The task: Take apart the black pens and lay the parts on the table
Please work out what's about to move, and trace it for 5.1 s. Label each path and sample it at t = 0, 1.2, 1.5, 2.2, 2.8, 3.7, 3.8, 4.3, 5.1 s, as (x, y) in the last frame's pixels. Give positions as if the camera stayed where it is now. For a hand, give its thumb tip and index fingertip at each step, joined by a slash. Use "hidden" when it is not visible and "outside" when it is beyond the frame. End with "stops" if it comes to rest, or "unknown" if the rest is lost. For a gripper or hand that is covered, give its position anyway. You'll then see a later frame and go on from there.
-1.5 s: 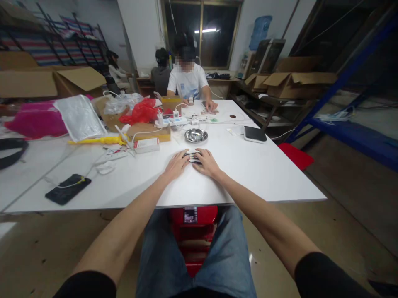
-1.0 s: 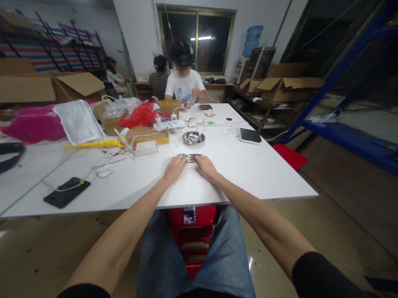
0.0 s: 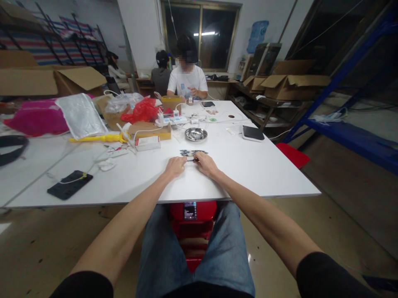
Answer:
black pen with clear barrel: (190, 161) (189, 163) (189, 163) (189, 161) (193, 146) (192, 151) (190, 151) (192, 151) (184, 150)
left hand: (182, 163)/(185, 164) (185, 163)/(184, 169) (185, 163)/(183, 169) (185, 161)/(185, 166) (190, 145)/(189, 148) (188, 150)/(190, 152) (187, 149)/(188, 152) (191, 153)/(189, 155) (184, 149)/(184, 153)
right hand: (195, 161)/(193, 160) (192, 163)/(192, 166) (193, 164)/(193, 165) (192, 162)/(192, 163) (196, 146)/(195, 147) (196, 153)/(193, 153) (193, 154)/(191, 153) (198, 151)/(194, 152) (203, 148)/(202, 151)

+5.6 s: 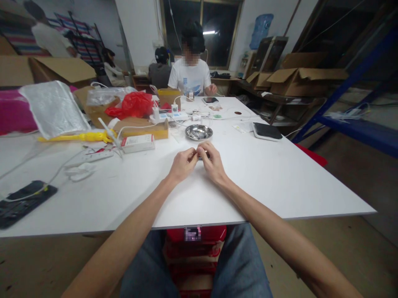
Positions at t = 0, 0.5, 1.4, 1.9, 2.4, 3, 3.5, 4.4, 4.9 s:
black pen with clear barrel: (192, 157) (187, 173) (188, 185) (190, 187) (189, 187) (190, 186) (189, 181) stops
thin pen refill: hidden (216, 157) (200, 178) stops
black pen grip section: hidden hidden (209, 170) (210, 167) (209, 167) (208, 170) (205, 171) (202, 180) (202, 180)
left hand: (200, 155)/(196, 162) (195, 157)/(194, 160) (193, 166)/(193, 167) (193, 165)/(192, 166) (192, 165)/(190, 166) (191, 164)/(189, 166) (191, 160)/(188, 164) (191, 157)/(189, 159) (197, 152)/(199, 146)
right hand: (199, 148)/(199, 157) (216, 142)/(216, 154) (201, 169)/(197, 172) (204, 167)/(198, 168) (201, 169)/(200, 172) (197, 172)/(199, 175) (197, 170)/(193, 172) (201, 155)/(198, 150) (202, 154)/(199, 155)

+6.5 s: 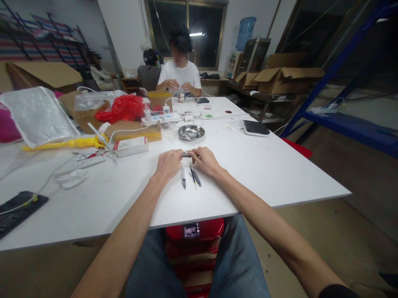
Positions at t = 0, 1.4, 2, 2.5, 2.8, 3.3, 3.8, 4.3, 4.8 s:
black pen with clear barrel: (186, 154) (177, 152) (172, 152) (173, 152) (174, 152) (177, 152) (180, 155) (175, 182) (176, 184)
thin pen refill: hidden hidden hidden hidden hidden (185, 148) (195, 146) (189, 172) (191, 178)
black pen grip section: hidden (196, 158) (192, 168) (195, 164) (197, 162) (199, 159) (200, 177) stops
left hand: (178, 158)/(182, 159) (169, 153)/(172, 157) (165, 155)/(170, 158) (167, 155)/(171, 159) (167, 155)/(172, 159) (175, 153)/(177, 158) (183, 156)/(184, 155) (177, 167)/(179, 165) (177, 167)/(178, 166)
right hand: (188, 154)/(189, 159) (190, 158)/(189, 162) (188, 171)/(187, 175) (187, 172)/(187, 177) (188, 171)/(189, 175) (196, 161)/(196, 162) (200, 139)/(201, 143) (189, 166)/(185, 165) (186, 166)/(188, 168)

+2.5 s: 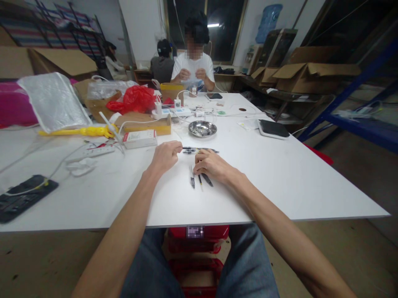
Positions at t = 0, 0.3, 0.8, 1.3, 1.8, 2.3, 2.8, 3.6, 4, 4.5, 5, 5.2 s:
black pen with clear barrel: (183, 148) (185, 148) (188, 148) (192, 152) (184, 180) (184, 182) (188, 181) stops
black pen with clear barrel: hidden hidden hidden hidden hidden hidden (194, 154) (202, 150) (199, 150) (197, 153) stops
thin pen refill: hidden hidden (196, 145) (208, 143) (199, 171) (200, 177) stops
black pen grip section: (206, 163) (208, 161) (211, 157) (211, 178) stops
left hand: (176, 151)/(180, 155) (177, 151)/(181, 155) (185, 149)/(186, 154) (193, 154)/(194, 152) (185, 164)/(188, 162) (186, 164)/(187, 163) (189, 158)/(186, 158) (199, 152)/(199, 149) (195, 152)/(195, 155) (194, 155)/(195, 159) stops
right hand: (196, 171)/(195, 176) (197, 169)/(198, 174) (206, 160)/(207, 160) (214, 135)/(215, 140) (199, 164)/(195, 163) (196, 164)/(197, 167) (198, 156)/(201, 161) (210, 145)/(210, 148) (204, 148)/(204, 156) (200, 153)/(200, 160) (198, 156)/(197, 152) (199, 154)/(199, 159)

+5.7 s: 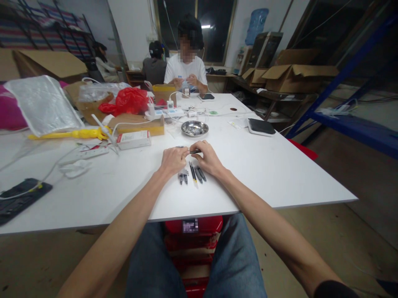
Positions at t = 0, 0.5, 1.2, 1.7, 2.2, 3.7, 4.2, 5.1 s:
black pen with clear barrel: (190, 152) (191, 150) (184, 147) (175, 147) (177, 147) (168, 171) (174, 173) (176, 174)
thin pen refill: hidden hidden hidden hidden (185, 143) (192, 173) stops
black pen grip section: hidden hidden (203, 149) (202, 153) (201, 157) hidden (203, 169) (203, 169)
left hand: (185, 153)/(187, 157) (187, 151)/(191, 151) (182, 147)/(182, 150) (174, 146)/(176, 149) (176, 147)/(178, 150) (178, 158)/(180, 159) (180, 159)/(181, 160) (188, 145)/(190, 141)
right hand: (191, 153)/(189, 151) (199, 151)/(192, 150) (200, 148)/(198, 149) (189, 167)/(188, 171) (201, 159)/(196, 157) (188, 163)/(189, 165) (198, 151)/(196, 151) (201, 147)/(199, 148)

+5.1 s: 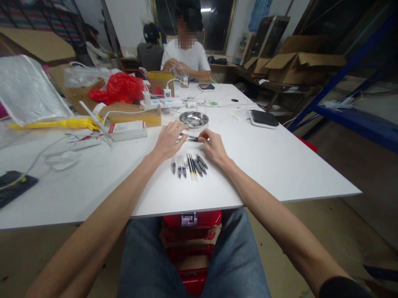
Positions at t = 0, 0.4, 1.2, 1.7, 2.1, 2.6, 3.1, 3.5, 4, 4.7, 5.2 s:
black pen with clear barrel: (192, 138) (188, 139) (183, 142) (183, 145) (183, 145) (184, 141) (187, 143) (175, 138) (173, 138) (176, 140) (181, 143)
black pen grip section: hidden hidden hidden hidden hidden (197, 139) (198, 145) (198, 150) (201, 149) (204, 148) (205, 163)
left hand: (186, 137)/(188, 133) (183, 139)/(184, 142) (174, 142)/(175, 148) (176, 143)/(176, 149) (178, 142)/(177, 149) (177, 139)/(176, 148) (186, 143)/(188, 143) (171, 134)/(174, 139) (169, 135)/(173, 141) (178, 140)/(180, 141) (185, 143)/(186, 143)
right hand: (200, 139)/(198, 141) (191, 135)/(192, 146) (186, 146)/(186, 141) (186, 145)/(187, 149) (187, 144)/(187, 148) (198, 142)/(192, 143) (190, 143)/(188, 144) (190, 149)/(187, 152) (186, 158)/(184, 164) (198, 152)/(200, 155) (190, 136)/(189, 138)

